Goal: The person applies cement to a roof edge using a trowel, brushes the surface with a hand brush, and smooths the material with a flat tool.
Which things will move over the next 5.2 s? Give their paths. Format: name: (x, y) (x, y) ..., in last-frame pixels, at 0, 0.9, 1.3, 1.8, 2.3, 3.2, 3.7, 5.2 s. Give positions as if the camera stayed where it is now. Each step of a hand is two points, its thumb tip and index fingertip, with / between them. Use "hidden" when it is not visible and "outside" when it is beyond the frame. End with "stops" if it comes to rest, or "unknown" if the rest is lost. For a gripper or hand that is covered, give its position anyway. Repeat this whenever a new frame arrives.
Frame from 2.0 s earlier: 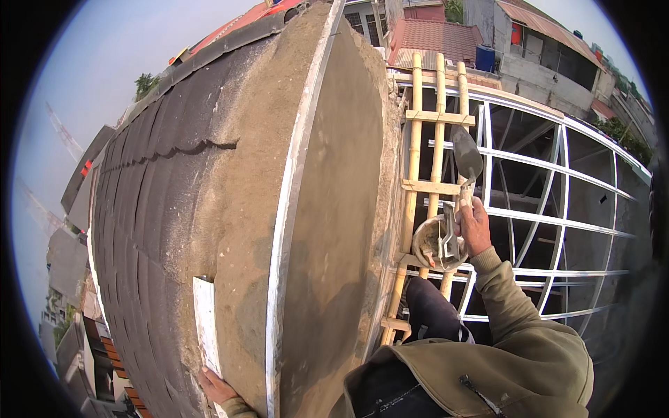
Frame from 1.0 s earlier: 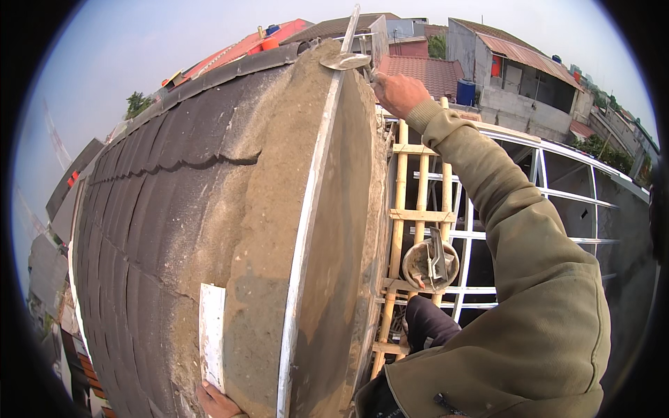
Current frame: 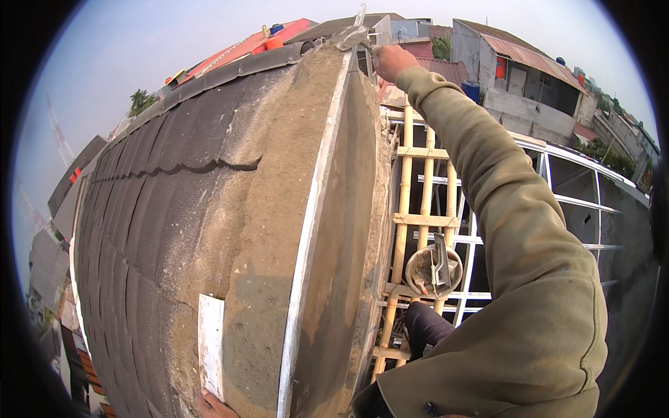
metal trowel with rounded blade: (356, 39) (353, 38) (360, 36) (348, 52) (361, 39) (336, 54) (340, 68) (341, 83)
right hand: (379, 61)/(380, 60) (377, 60)/(374, 57) (378, 58)/(377, 56) (375, 69)/(375, 67) (383, 61)/(380, 59) (370, 66)/(367, 62) (371, 84)/(371, 80) (371, 114)/(368, 106)

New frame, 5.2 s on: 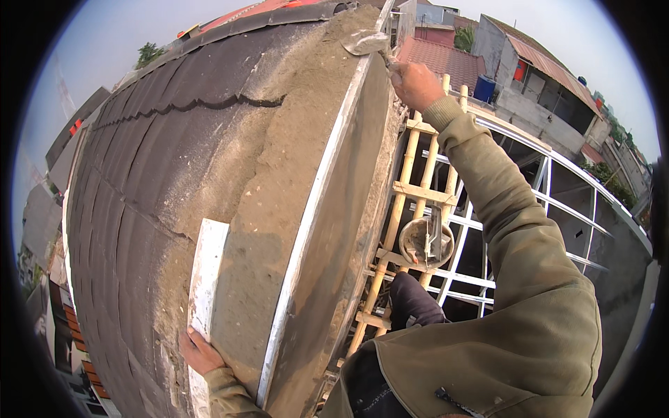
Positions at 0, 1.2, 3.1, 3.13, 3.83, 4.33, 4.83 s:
metal trowel with rounded blade: (371, 45) (318, 97) (376, 58) (380, 56) (393, 76) (390, 65) (385, 71)
right hand: (394, 76)/(392, 69) (361, 113)/(362, 98) (410, 89)/(409, 79) (412, 88)/(411, 77) (417, 115)/(409, 107) (407, 104)/(406, 100) (410, 111)/(408, 103)

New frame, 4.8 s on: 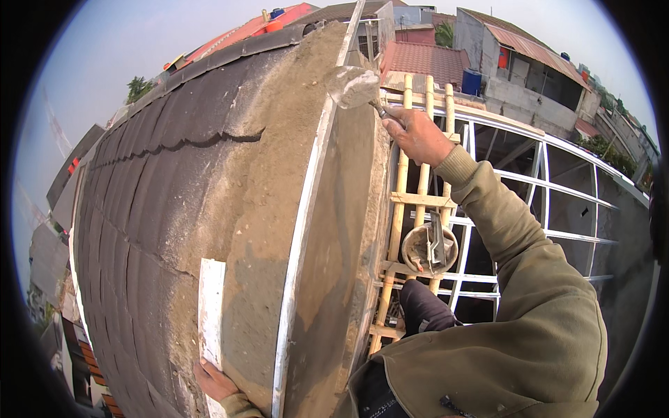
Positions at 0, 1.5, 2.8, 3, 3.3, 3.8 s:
metal trowel with rounded blade: (358, 89) (327, 72) (302, 166) (298, 184) (289, 220) (288, 261)
right hand: (388, 126)/(386, 118) (355, 94)/(363, 96) (342, 194)/(350, 185) (340, 213)/(350, 206) (331, 234)/(346, 226) (335, 263)/(343, 251)

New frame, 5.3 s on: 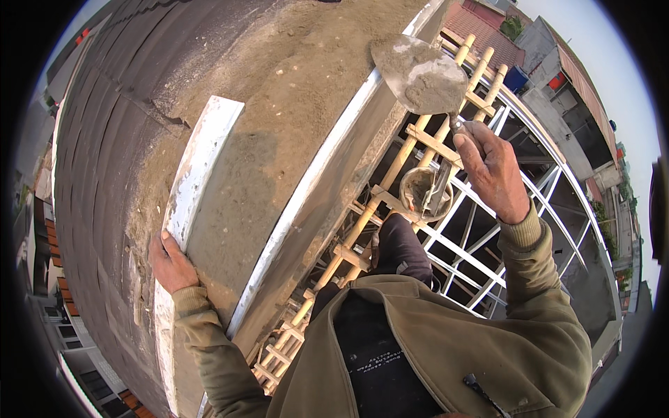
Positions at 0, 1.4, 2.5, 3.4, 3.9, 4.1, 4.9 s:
metal trowel with rounded blade: (426, 83) (388, 54) (347, 141) (279, 172) (336, 155) (348, 171) (289, 214)
right hand: (454, 147)/(458, 150) (429, 110)/(436, 113) (403, 184)/(407, 173) (350, 202)/(338, 177) (386, 215)/(375, 185) (395, 242)/(381, 211) (358, 250)/(342, 222)

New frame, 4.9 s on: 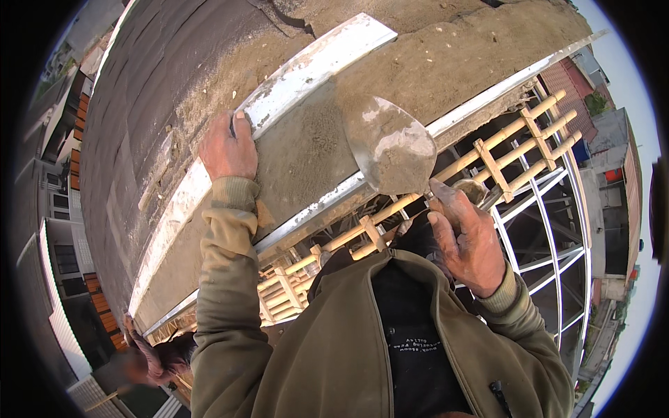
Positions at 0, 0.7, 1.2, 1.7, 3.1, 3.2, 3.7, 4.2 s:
metal trowel with rounded blade: (395, 152) (386, 130) (423, 100) (505, 105) (597, 61) (600, 57) (597, 50) (570, 55)
left hand: (240, 114)/(230, 112) (238, 116)/(228, 113) (240, 113)/(231, 112) (236, 117)/(232, 119) (229, 118)/(225, 128) (228, 119)/(224, 129) (227, 121)/(219, 129) (223, 124)/(219, 126)
right hand: (444, 214)/(443, 181) (434, 190)/(431, 158) (452, 176)/(454, 146) (511, 171)/(516, 152) (591, 88)/(593, 87) (596, 82)/(597, 83) (595, 71)/(597, 72) (570, 93)/(569, 89)

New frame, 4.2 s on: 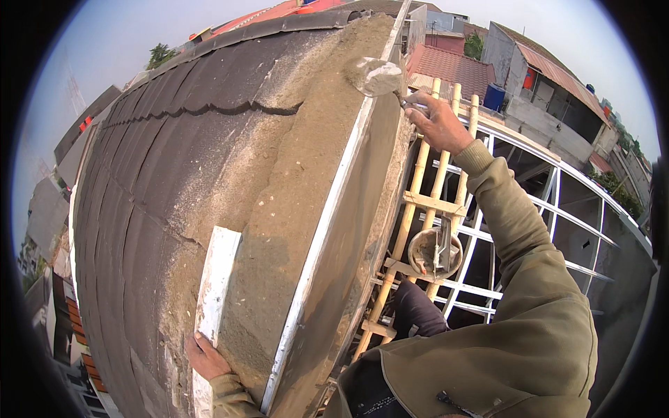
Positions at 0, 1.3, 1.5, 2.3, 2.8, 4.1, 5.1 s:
metal trowel with rounded blade: (380, 79) (270, 333) (285, 335) (262, 333) (264, 344) (303, 264) (442, 276)
left hand: (195, 338)/(194, 338) (201, 331)/(195, 329) (201, 330)/(196, 328) (200, 329)/(195, 327) (200, 331)/(196, 330) (199, 333)/(193, 332) (184, 362)/(163, 346)
right hand: (405, 115)/(405, 109) (331, 347)/(313, 330) (342, 351)/(321, 334) (322, 358)/(302, 337) (323, 359)/(302, 339) (353, 319)/(342, 296) (440, 295)/(443, 296)

